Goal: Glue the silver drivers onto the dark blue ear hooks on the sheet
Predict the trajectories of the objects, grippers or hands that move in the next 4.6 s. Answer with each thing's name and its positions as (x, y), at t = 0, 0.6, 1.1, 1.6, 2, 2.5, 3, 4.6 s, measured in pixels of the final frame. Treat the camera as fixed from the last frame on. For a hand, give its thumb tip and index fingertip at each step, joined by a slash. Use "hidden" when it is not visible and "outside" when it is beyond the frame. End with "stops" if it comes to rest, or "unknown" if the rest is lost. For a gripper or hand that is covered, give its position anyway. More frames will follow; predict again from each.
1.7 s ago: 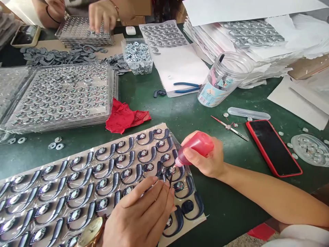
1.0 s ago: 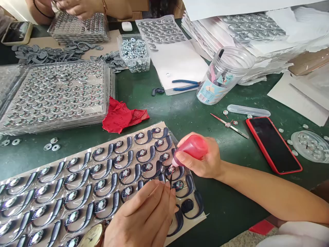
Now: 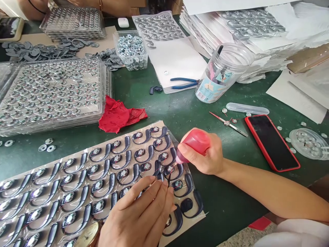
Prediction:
red glue bottle: (194, 143) (193, 146) (207, 150) (203, 167) (205, 165) (203, 162) (209, 162) (204, 123)
black tweezers: (168, 180) (166, 177) (169, 194) (179, 201) stops
left hand: (162, 214)/(172, 200) (157, 196)/(172, 194) (161, 219)/(176, 211) (178, 241)/(184, 221) (177, 240)/(183, 220) (179, 236)/(183, 220) (174, 231)/(183, 219) outside/(195, 244)
right hand: (178, 147)/(183, 155) (177, 151)/(180, 158) (191, 159)/(193, 159) (185, 175)/(191, 173) (186, 171)/(191, 170) (186, 167)/(190, 171) (190, 167)/(194, 172) (182, 220)/(180, 244)

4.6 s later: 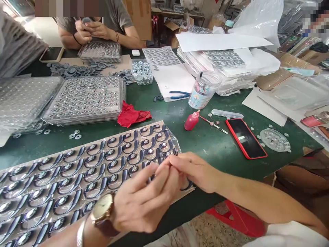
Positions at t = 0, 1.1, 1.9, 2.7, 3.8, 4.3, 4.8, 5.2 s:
red glue bottle: (192, 121) (192, 121) (192, 121) (192, 121) (192, 121) (192, 121) (195, 133) (198, 146)
black tweezers: (174, 155) (177, 160) (170, 169) (189, 169) (193, 164) (182, 169) (151, 232) (182, 198)
small silver driver: hidden (153, 162) (151, 165) (179, 174) hidden (183, 180) stops
left hand: (166, 190)/(182, 182) (138, 173)/(157, 168) (134, 190)/(153, 175) (155, 187)/(175, 177) (183, 189)/(188, 181) (180, 180)/(183, 157) (161, 222)/(169, 197) (183, 226)/(193, 206)
right hand: (173, 156)/(173, 180) (178, 166)/(165, 160) (175, 175)/(162, 170) (200, 171)/(188, 169) (198, 170)/(188, 169) (200, 176)/(191, 170) (184, 121)/(177, 125) (199, 139)/(188, 148)

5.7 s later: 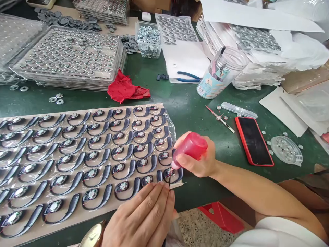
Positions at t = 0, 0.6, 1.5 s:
left hand: (168, 214)/(174, 197) (174, 215)/(175, 198) (191, 225)/(185, 192)

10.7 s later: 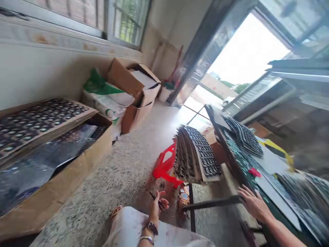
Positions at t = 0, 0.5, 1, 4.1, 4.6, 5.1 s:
black tweezers: hidden (180, 201) outside (303, 223) stops
right hand: (234, 189)/(233, 182) outside outside (264, 207)/(259, 203) (229, 195)/(229, 198) (286, 216)/(291, 222)

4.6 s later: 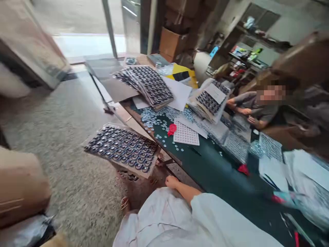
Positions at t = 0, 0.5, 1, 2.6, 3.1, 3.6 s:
white perforated tray: (186, 133) (186, 133) (186, 133) (174, 124) (176, 116) (179, 107)
right hand: (165, 182)/(167, 180) (190, 171)/(194, 168) (190, 139)/(193, 134) (183, 127)/(182, 129) unknown

